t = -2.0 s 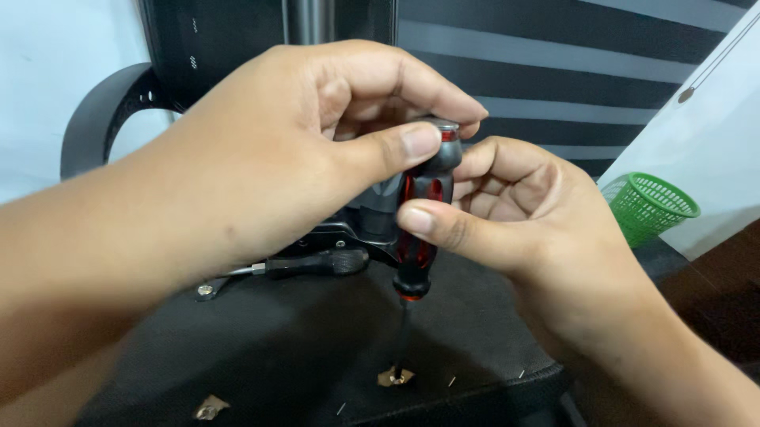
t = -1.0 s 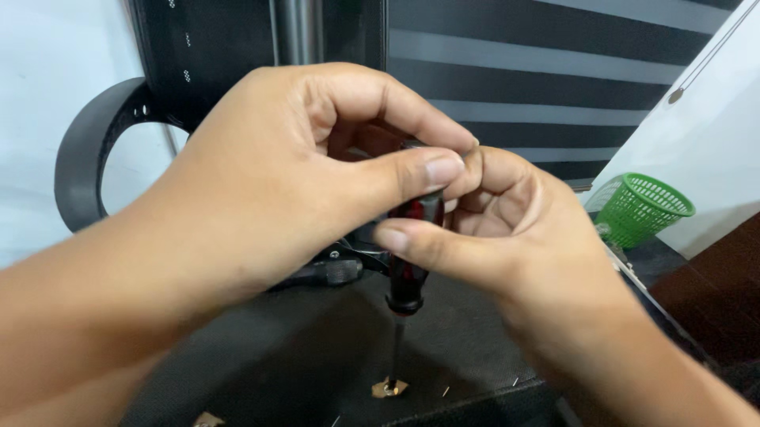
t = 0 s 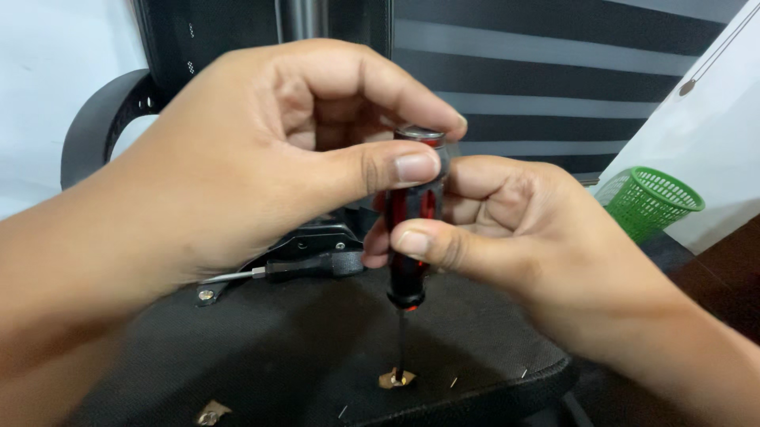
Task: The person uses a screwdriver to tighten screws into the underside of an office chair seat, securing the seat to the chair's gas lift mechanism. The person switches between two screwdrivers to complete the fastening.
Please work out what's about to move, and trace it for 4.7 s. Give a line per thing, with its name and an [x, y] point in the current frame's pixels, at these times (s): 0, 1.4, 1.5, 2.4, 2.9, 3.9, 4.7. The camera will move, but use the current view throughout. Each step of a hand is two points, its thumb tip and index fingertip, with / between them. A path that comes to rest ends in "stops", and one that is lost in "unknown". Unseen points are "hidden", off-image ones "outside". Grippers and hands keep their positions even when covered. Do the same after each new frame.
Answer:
red and black screwdriver: [411, 251] [385, 253] [380, 249] [401, 250] [403, 243] [400, 244] [413, 251]
brass screw: [398, 380] [397, 382] [398, 381] [412, 377] [401, 380] [401, 373] [417, 384]
left hand: [423, 155]/[449, 130] [392, 147]/[387, 148] [377, 142]/[371, 145] [382, 148]/[412, 133] [407, 143]/[419, 122] [411, 159]/[422, 117] [433, 144]/[431, 141]
right hand: [404, 232]/[377, 219] [342, 227]/[390, 201] [345, 229]/[379, 202] [397, 225]/[413, 199] [450, 188]/[409, 188] [392, 233]/[403, 192] [391, 238]/[430, 210]

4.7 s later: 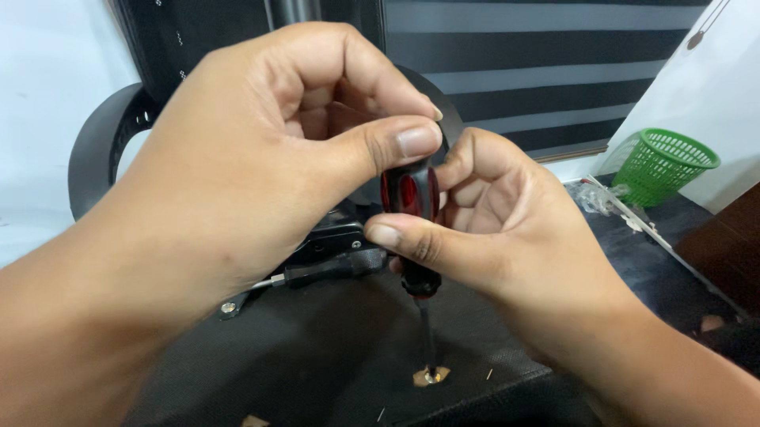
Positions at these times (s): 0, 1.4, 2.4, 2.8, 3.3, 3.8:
red and black screwdriver: [416, 241] [416, 249] [442, 254] [449, 258] [444, 253] [441, 259]
brass screw: [431, 377] [455, 381] [460, 381] [460, 381] [468, 372] [472, 377]
left hand: [426, 127]/[425, 124] [426, 141]/[422, 134] [462, 151]/[476, 122] [455, 152]/[492, 131] [483, 151]/[488, 128] [467, 148]/[480, 135]
right hand: [392, 230]/[430, 197] [417, 238]/[386, 210] [437, 228]/[405, 204] [422, 248]/[425, 192] [408, 240]/[406, 178] [448, 229]/[407, 189]

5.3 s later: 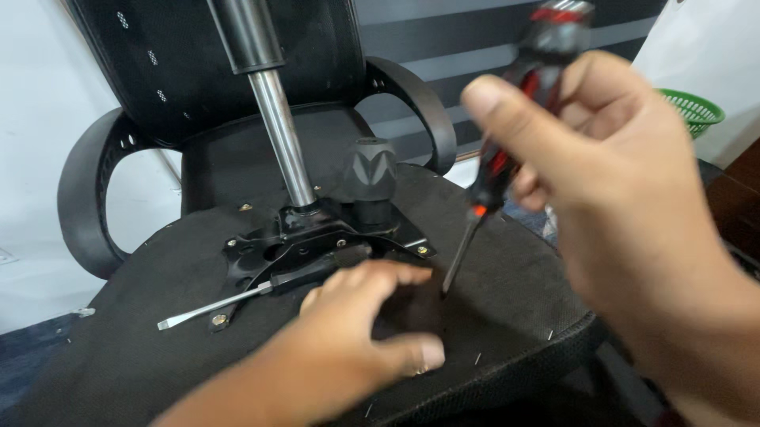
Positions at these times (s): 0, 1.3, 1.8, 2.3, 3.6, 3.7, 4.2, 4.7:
red and black screwdriver: [503, 160] [462, 215] [459, 210] [457, 208] [532, 133] [530, 128] [518, 126] [500, 143]
left hand: [423, 357]/[410, 287] [236, 419]/[272, 356] outside/[235, 367] [168, 353]/[166, 369] [386, 401]/[327, 296] [408, 386]/[349, 283] [409, 275]/[388, 211] [400, 256]/[420, 227]
right hand: [489, 103]/[513, 111] [453, 148]/[459, 165] [454, 142]/[457, 161] [452, 138]/[465, 166] [569, 99]/[552, 130] [572, 98]/[550, 122] [568, 113]/[527, 139] [551, 124]/[520, 145]

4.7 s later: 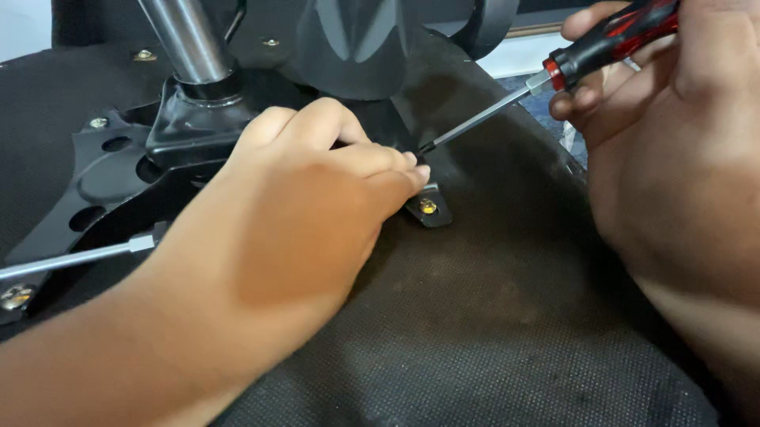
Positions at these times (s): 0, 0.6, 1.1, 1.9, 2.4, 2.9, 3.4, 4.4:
red and black screwdriver: [591, 53] [572, 85] [575, 85] [572, 96] [549, 84] [495, 68] [473, 54] [491, 55]
brass screw: [427, 206] [427, 206] [427, 206] [427, 206] [427, 206] [416, 247] [430, 251] [422, 252]
left hand: [379, 219]/[421, 178] [304, 188]/[315, 156] [331, 253]/[401, 221] [328, 258]/[393, 231] [385, 259]/[413, 227] [416, 235]/[402, 227] [421, 234]/[401, 218] [412, 229]/[408, 204]
right hand: [708, 32]/[626, 65] [688, 46]/[620, 69] [685, 42]/[619, 76] [688, 17]/[619, 45] outside [461, 73]/outside [462, 69]/outside [479, 25]/outside

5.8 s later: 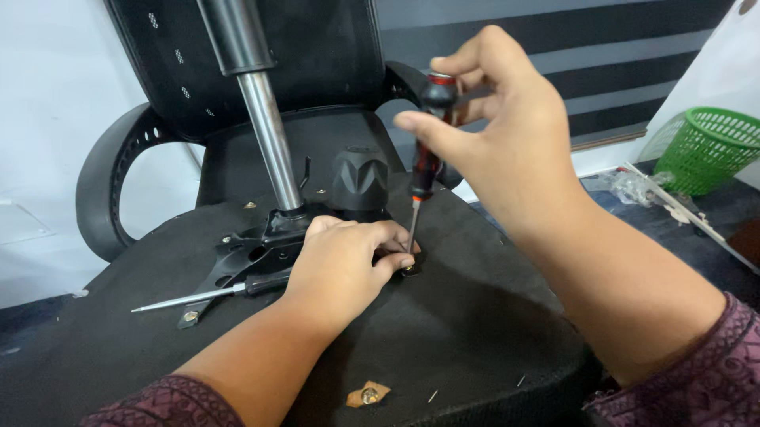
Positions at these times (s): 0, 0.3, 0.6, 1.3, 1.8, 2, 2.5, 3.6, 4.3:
red and black screwdriver: [426, 166] [431, 166] [426, 169] [422, 176] [439, 173] [451, 174] [430, 175] [387, 186] [390, 178]
left hand: [413, 260]/[407, 254] [412, 261]/[411, 251] [406, 258]/[410, 249] [413, 258]/[411, 251] [409, 261]/[409, 254] [408, 262]/[410, 256] [405, 246]/[414, 224] [388, 132]/[399, 107] [371, 109]/[399, 74]
right hand: [402, 124]/[437, 74] [432, 115]/[450, 79] [408, 141]/[440, 92] [404, 148]/[422, 91] [448, 121]/[461, 79] [452, 133]/[483, 99] [441, 137]/[448, 89] [404, 157]/[387, 98] [403, 168]/[404, 124]

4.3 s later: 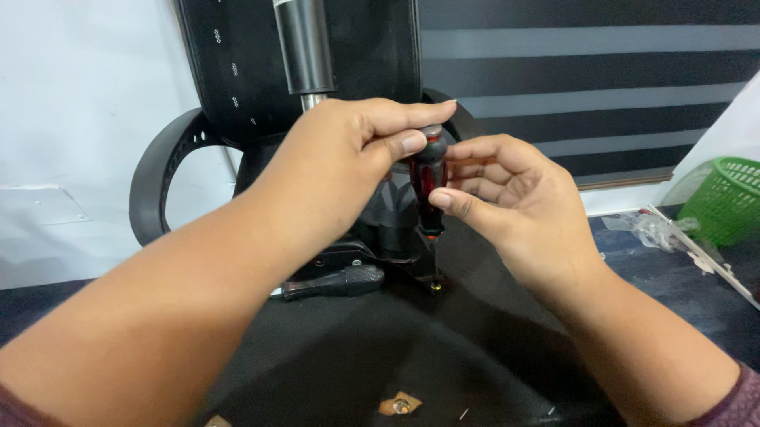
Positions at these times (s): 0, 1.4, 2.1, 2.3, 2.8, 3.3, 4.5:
red and black screwdriver: [430, 204] [403, 205] stops
left hand: [422, 141]/[450, 112] [380, 139]/[397, 121] [402, 145]/[394, 132] [401, 143]/[391, 134] [413, 151]/[399, 144] [409, 161]/[419, 121] [371, 159]/[393, 122]
right hand: [443, 196]/[447, 156] [411, 186]/[405, 165] [409, 199]/[411, 165] [406, 198]/[407, 162] [408, 199]/[419, 177] [420, 191]/[398, 168] [417, 186]/[391, 155]

